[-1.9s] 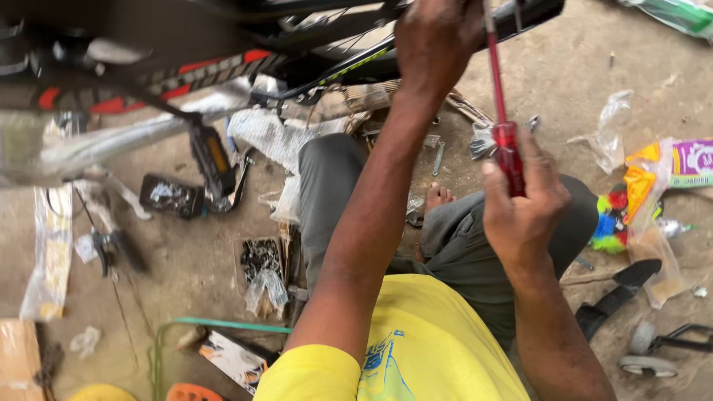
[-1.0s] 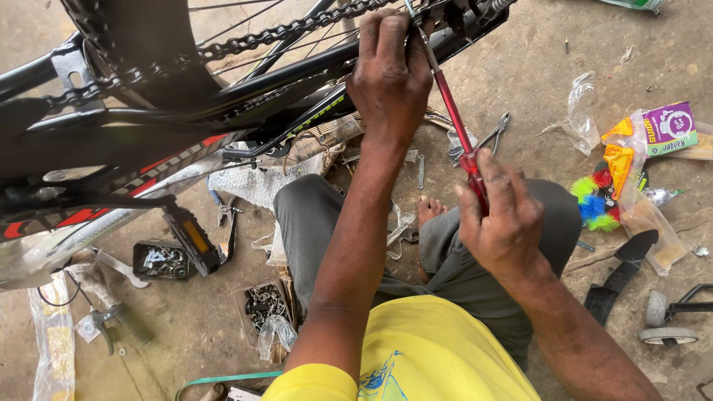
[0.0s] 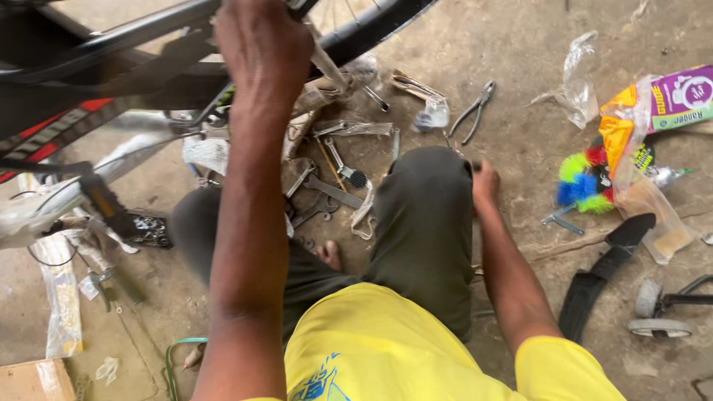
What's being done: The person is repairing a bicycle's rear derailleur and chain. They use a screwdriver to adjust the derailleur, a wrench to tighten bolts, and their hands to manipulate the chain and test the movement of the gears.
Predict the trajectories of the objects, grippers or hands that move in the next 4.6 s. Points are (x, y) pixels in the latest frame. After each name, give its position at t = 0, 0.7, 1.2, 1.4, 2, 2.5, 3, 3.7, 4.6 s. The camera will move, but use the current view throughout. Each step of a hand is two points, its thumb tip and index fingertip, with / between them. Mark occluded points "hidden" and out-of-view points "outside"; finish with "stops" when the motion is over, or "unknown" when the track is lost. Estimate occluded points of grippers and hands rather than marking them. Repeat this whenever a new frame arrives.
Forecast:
red-handled screwdriver: (459, 154) (463, 162) (465, 168) stops
metal pliers: (474, 113) hidden hidden hidden (389, 60) (364, 50) (364, 49) (361, 51) (383, 112)
left hand: (279, 15)/outside (495, 129)/(495, 116) (530, 92)/(515, 81) (481, 78)/(468, 64) (402, 68)/(387, 61) (380, 55)/(358, 60) (375, 44)/(359, 32) (380, 48)/(362, 35) (393, 75)/(373, 81)
right hand: (465, 158)/(474, 159) (439, 125)/(456, 113) (422, 128)/(423, 119) (407, 131)/(403, 124) (400, 99)/(388, 79) (371, 94)/(359, 78) (366, 88)/(354, 61) (367, 119)/(350, 91) (380, 142)/(379, 135)

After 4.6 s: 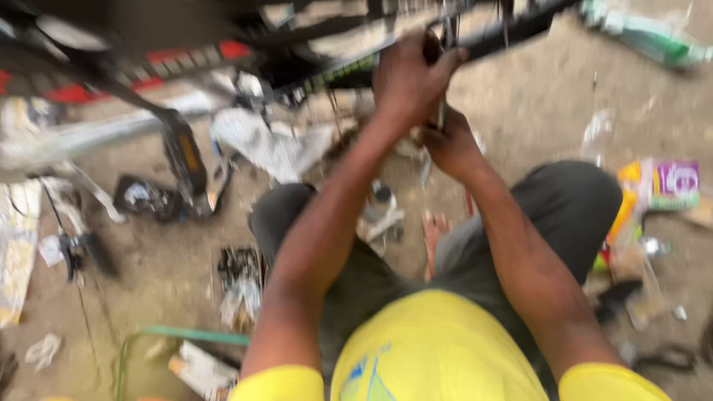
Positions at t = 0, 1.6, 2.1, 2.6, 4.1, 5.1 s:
metal pliers: (443, 84) hidden (398, 188) stops
long silver ring spanner: hidden (412, 131) (480, 63) (466, 14) (469, 34) (457, 54)
small axle nut: hidden hidden (533, 11) outside (502, 5) outside
left hand: (462, 47)/(435, 52) outside outside outside outside outside
right hand: (418, 125)/(417, 117) (404, 150)/(405, 137) (491, 71)/(442, 92) (485, 11)/(449, 4) (504, 12)/(465, 33) (515, 12)/(468, 45)

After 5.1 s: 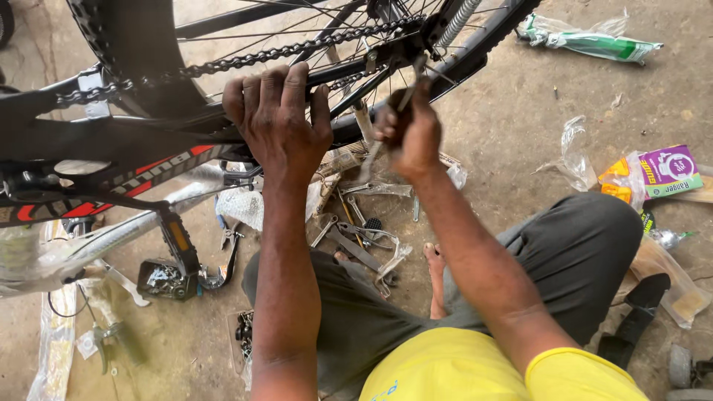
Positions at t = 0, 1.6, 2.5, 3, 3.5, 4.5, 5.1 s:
long silver ring spanner: (396, 117) (430, 227) stops

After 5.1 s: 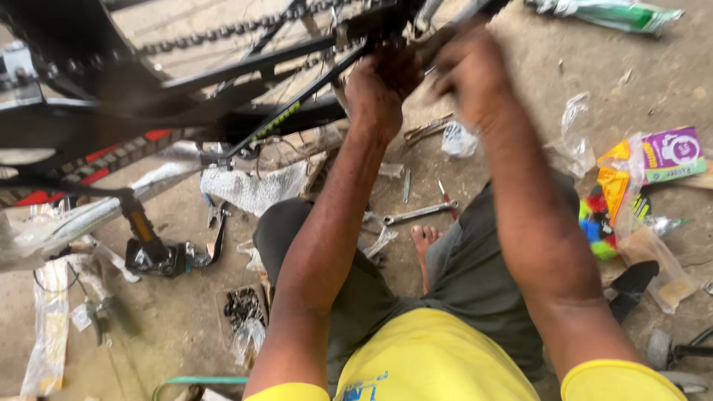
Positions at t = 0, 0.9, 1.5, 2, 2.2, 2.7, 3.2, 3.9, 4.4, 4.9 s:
black foot peg with metal bracket: hidden hidden hidden hidden hidden hidden hidden (398, 151) (394, 77) (393, 63)
small axle nut: hidden hidden hidden hidden (415, 44) (399, 49) hidden hidden hidden hidden
left hand: (376, 57)/(398, 46) (373, 49)/(395, 36) (379, 58)/(399, 45) (378, 55)/(395, 47) (374, 69)/(391, 54) (371, 189)/(376, 179) (365, 209)/(367, 207) (396, 158)/(392, 154) (398, 87)/(402, 91) (395, 84)/(401, 87)
right hand: (440, 50)/(430, 50) (457, 28)/(441, 31) (440, 57)/(428, 50) (418, 60)/(406, 49) (426, 50)/(399, 57) (384, 59)/(395, 49) (423, 65)/(413, 90) (481, 42)/(499, 34) (414, 57)/(428, 44) (393, 60)/(402, 45)

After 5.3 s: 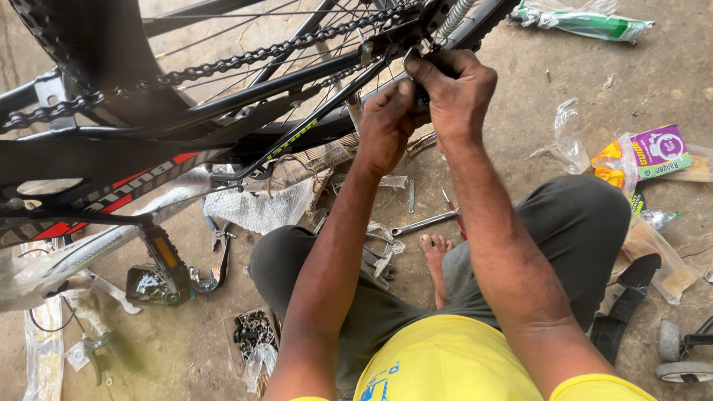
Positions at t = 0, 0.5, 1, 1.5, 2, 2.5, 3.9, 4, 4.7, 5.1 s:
small axle nut: hidden hidden hidden (475, 71) (439, 61) (434, 49) stops
left hand: (410, 85)/(422, 94) (407, 86)/(415, 97) (413, 86)/(420, 100) (406, 73)/(420, 70) (397, 67)/(425, 58) (388, 65)/(423, 64) (387, 56)/(425, 68) (386, 59)/(425, 68) (386, 53)/(426, 57) (384, 56)/(429, 56)
right hand: (411, 61)/(419, 61) (415, 57)/(424, 59) (418, 53)/(434, 52) (495, 42)/(487, 49) (438, 65)/(441, 58) (420, 61)/(430, 52) (422, 63)/(430, 56) (419, 65)/(424, 55) (422, 66)/(430, 56) (422, 63)/(432, 55)

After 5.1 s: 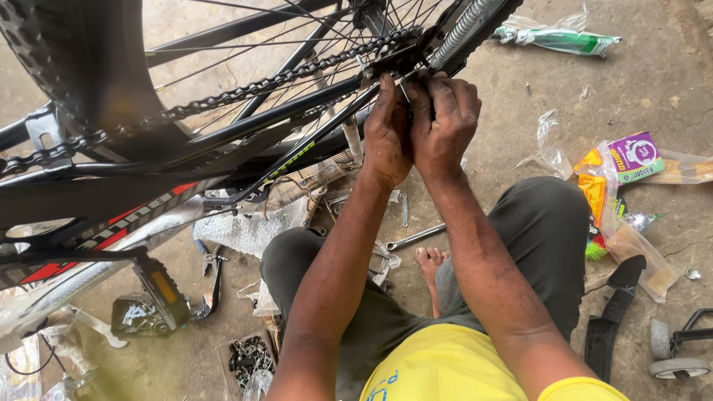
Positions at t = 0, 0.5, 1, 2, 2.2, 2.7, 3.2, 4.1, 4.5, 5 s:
black foot peg with metal bracket: (405, 95) (405, 97) (407, 97) (406, 96) (402, 98) (418, 114) (420, 111) (407, 103) (408, 109) (405, 104)
left hand: (377, 81)/(420, 79) (379, 82)/(417, 85) (379, 83)/(421, 87) (376, 85)/(409, 96) (379, 86)/(416, 94) (386, 77)/(421, 81) (383, 77)/(419, 79) (382, 91)/(408, 101) stops
right hand: (414, 86)/(423, 79) (414, 92)/(423, 80) (413, 90)/(420, 82) (409, 94)/(421, 85) (412, 86)/(427, 90) (449, 135)/(441, 99) (452, 122)/(439, 89) (410, 94)/(424, 89) (416, 85)/(429, 87) (407, 78)/(420, 87)

